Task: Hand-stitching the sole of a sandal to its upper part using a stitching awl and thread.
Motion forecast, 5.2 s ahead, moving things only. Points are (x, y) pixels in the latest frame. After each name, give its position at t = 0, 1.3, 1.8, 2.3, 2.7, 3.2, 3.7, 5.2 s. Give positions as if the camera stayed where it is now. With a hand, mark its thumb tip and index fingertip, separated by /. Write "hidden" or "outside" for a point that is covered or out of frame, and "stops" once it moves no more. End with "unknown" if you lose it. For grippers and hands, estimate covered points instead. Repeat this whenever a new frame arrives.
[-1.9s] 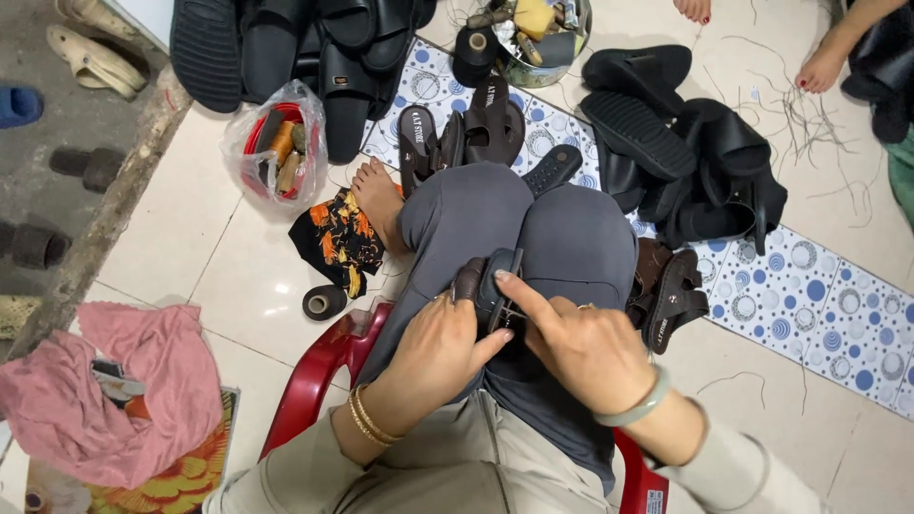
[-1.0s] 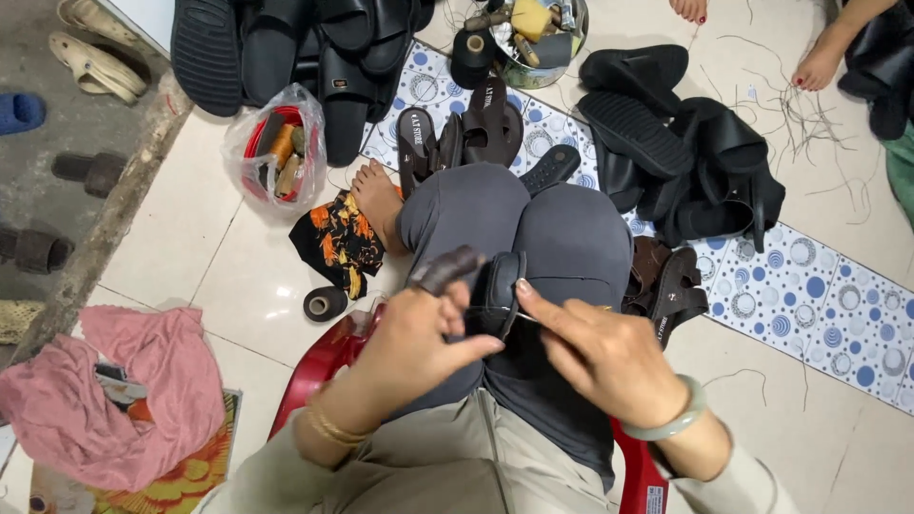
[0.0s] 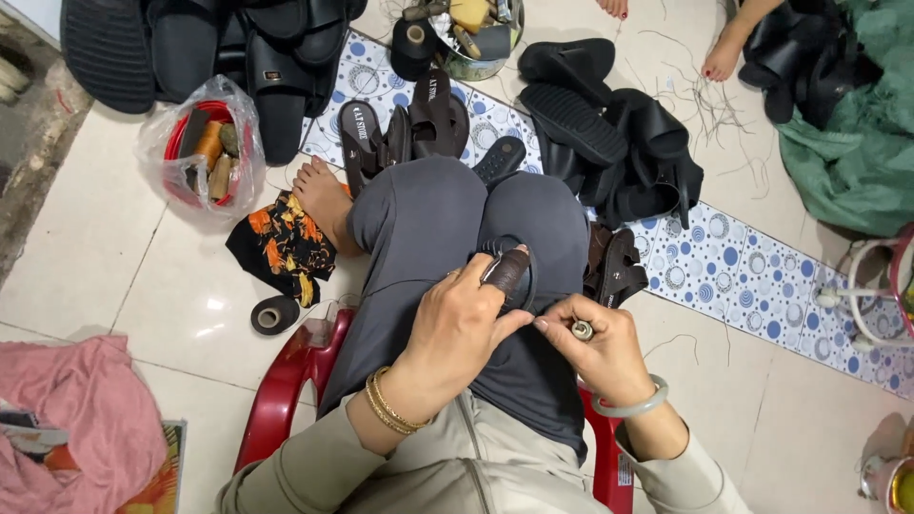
dark brown sandal with black sole: (511, 278) (490, 311) (480, 311) (480, 311) (480, 311) (466, 279) (454, 266) (462, 291)
wooden-handled stitching awl: (581, 330) (541, 355) (566, 372) (592, 390) (728, 323) hidden hidden hidden
dark stitching thread: (531, 311) (502, 328) (500, 337) (519, 342) hidden hidden hidden hidden
left hand: (525, 316)/(495, 305) (484, 353)/(483, 283) (458, 384)/(470, 377) (312, 148)/(344, 157) (331, 262)/(294, 239) (464, 300)/(416, 302) (458, 298)/(427, 278) (431, 320)/(420, 316)
right hand: (537, 322)/(539, 316) (510, 375)/(519, 377) (674, 327)/(669, 292) (609, 335)/(619, 366) (698, 311)/(706, 302) (520, 322)/(496, 289) (501, 303)/(472, 278) (493, 318)/(477, 289)

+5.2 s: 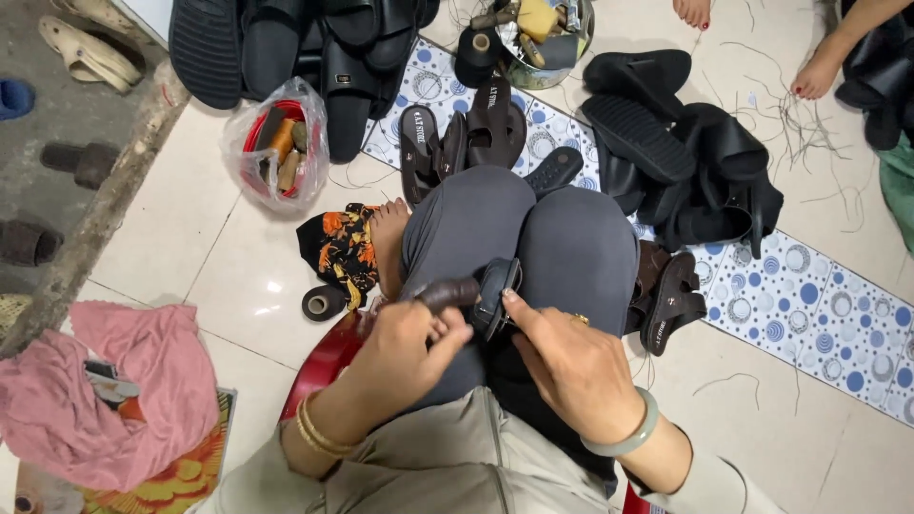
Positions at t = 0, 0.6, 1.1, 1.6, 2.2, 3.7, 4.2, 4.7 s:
dark brown sandal with black sole: (496, 297) (505, 296) (508, 299) (511, 322) (506, 310) (502, 307) (494, 314) (498, 307)
wooden-handled stitching awl: hidden hidden hidden (553, 395) (610, 375) (530, 329) (523, 330) (517, 330)
dark stitching thread: hidden (496, 322) (545, 327) (466, 314) (537, 347) (520, 284) (516, 286) (512, 289)
left hand: (462, 323)/(453, 318) (508, 348)/(488, 269) (418, 334)/(399, 287) (492, 366)/(505, 310) (447, 241)/(447, 276) (502, 346)/(462, 330) (491, 356)/(447, 332) (473, 340)/(462, 349)
right hand: (526, 328)/(511, 297) (569, 353)/(535, 304) (597, 359)/(602, 367) (539, 405)/(539, 400) (574, 369)/(571, 371) (547, 344)/(519, 306) (522, 347)/(505, 303) (527, 341)/(514, 308)

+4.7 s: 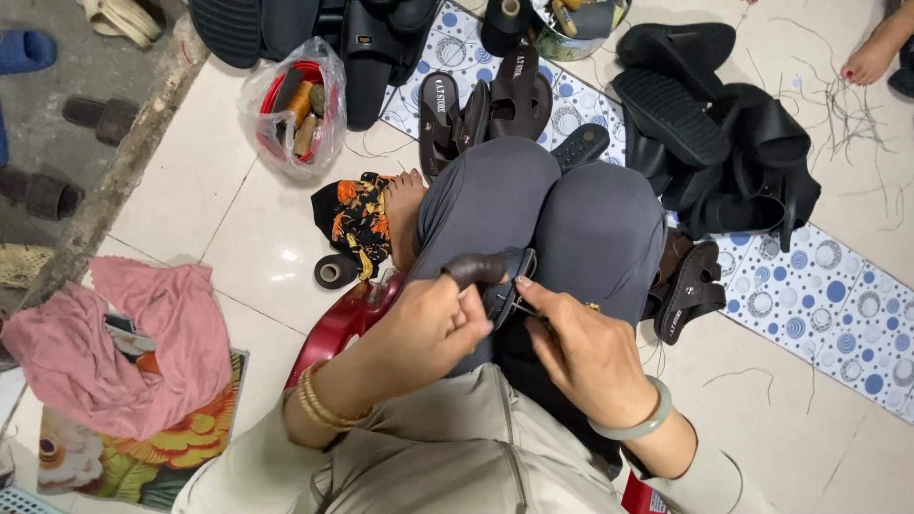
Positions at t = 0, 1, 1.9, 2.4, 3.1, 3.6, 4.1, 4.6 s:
dark brown sandal with black sole: (510, 284) (519, 296) (523, 275) (514, 271) (514, 271) (507, 248) (509, 254) (520, 265)
wooden-handled stitching awl: (528, 310) (579, 341) (617, 341) (639, 341) hidden hidden hidden hidden
dark stitching thread: (526, 267) (531, 314) (549, 317) (559, 319) (566, 317) hidden hidden hidden
left hand: (482, 317)/(470, 325) (520, 351)/(530, 250) (512, 318)/(519, 255) (446, 186)/(457, 226) (396, 278)/(369, 240) (496, 288)/(465, 280) (499, 297)/(466, 293) (512, 334)/(485, 286)
right hand: (538, 322)/(526, 287) (532, 340)/(546, 316) (751, 391)/(731, 381) (603, 334)/(601, 345) (631, 331)/(634, 284) (533, 303)/(508, 270) (538, 310)/(510, 279) (538, 317)/(520, 281)

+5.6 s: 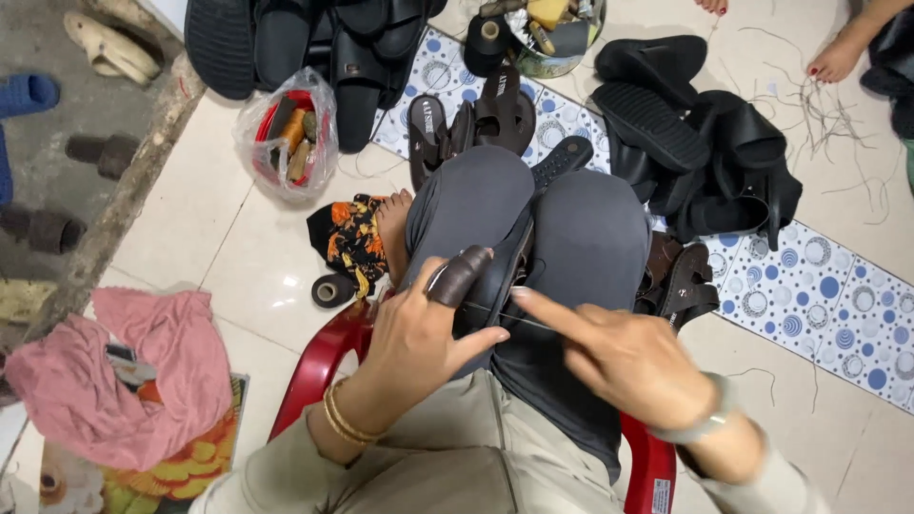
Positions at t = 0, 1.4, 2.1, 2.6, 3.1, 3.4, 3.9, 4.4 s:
wooden-handled stitching awl: hidden (539, 324) (779, 315) (582, 375) hidden hidden hidden hidden
dark stitching thread: (507, 316) (512, 289) (522, 307) (529, 320) hidden hidden hidden hidden
left hand: (503, 336)/(476, 256) (491, 323)/(505, 268) (440, 358)/(425, 360) (371, 123)/(399, 132) (458, 310)/(423, 230) (502, 328)/(475, 249) (497, 322)/(477, 255) (443, 358)/(439, 344)
right hand: (585, 348)/(535, 296) (504, 320)/(499, 317) (721, 303)/(726, 284) (592, 300)/(599, 341) (563, 332)/(535, 297) (538, 325)/(508, 295) (543, 332)/(500, 279) (524, 333)/(517, 290)

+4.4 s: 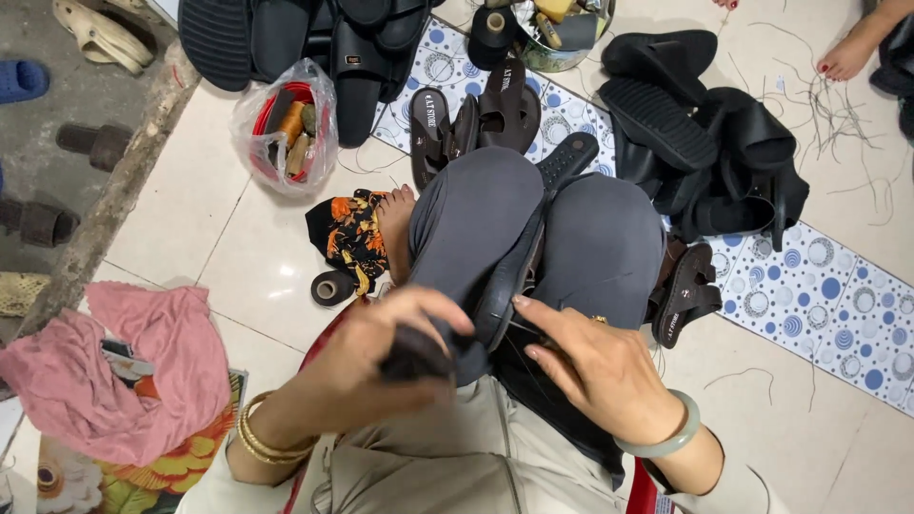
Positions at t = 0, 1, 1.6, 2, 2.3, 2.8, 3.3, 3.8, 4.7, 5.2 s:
wooden-handled stitching awl: hidden hidden (557, 378) (543, 370) (524, 381) (563, 398) (608, 417) hidden hidden (514, 353)
dark stitching thread: hidden (555, 342) (514, 364) (500, 363) (490, 366) (512, 359) (535, 351) (606, 322) (606, 322) (520, 341)
left hand: (453, 381)/(448, 366) (442, 334)/(451, 316) (483, 376)/(499, 319) (494, 363)/(506, 311) (501, 364)/(499, 303) (431, 309)/(462, 308) (357, 138)/(381, 139) (491, 380)/(459, 282) (498, 369)/(466, 324) (447, 397)/(468, 378)
right hand: (534, 349)/(527, 305) (583, 386)/(615, 410) (521, 369)/(526, 351) (511, 367)/(518, 355) (491, 379)/(506, 370) (600, 378)/(595, 337) (621, 357)/(629, 387) (542, 367)/(514, 332) (517, 362)/(503, 318) (518, 364)/(511, 330)

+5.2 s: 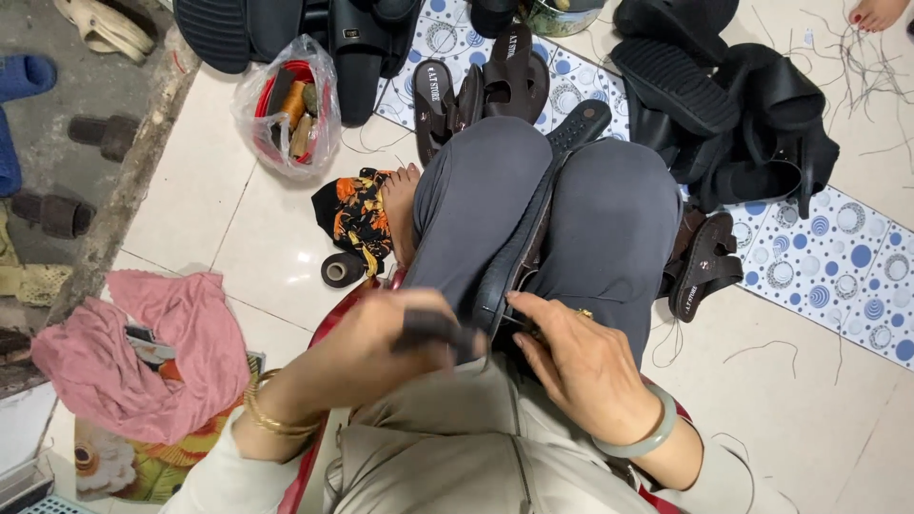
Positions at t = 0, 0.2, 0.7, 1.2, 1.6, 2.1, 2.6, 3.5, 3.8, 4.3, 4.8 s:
dark brown sandal with black sole: (517, 254) (520, 253) (520, 259) (533, 243) (519, 240) stops
wooden-handled stitching awl: (520, 323) (546, 340) (612, 384) (719, 361) (829, 339) (639, 376) hidden hidden (537, 355) (544, 353) (493, 343)
dark stitching thread: (524, 309) (478, 319) (549, 325) (532, 325) (543, 332) (559, 341) hidden hidden hidden hidden hidden
left hand: (449, 366)/(470, 347) (463, 335)/(475, 290) (459, 317)/(461, 321) (495, 340)/(507, 283) (478, 368)/(460, 295) (386, 129)/(416, 126) (325, 192)/(321, 201) (498, 346)/(482, 273) (465, 358)/(441, 303) (440, 390)/(444, 373) (491, 366)/(432, 332)
right hand: (525, 334)/(516, 299) (525, 338)/(513, 304) (594, 377)/(605, 389) (522, 337)/(505, 328) (845, 303)/(850, 293) (665, 337)/(659, 366) (621, 333)/(612, 299) (517, 344)/(497, 305) (556, 372)/(549, 329) (568, 402)/(547, 402) (519, 358)/(493, 319)

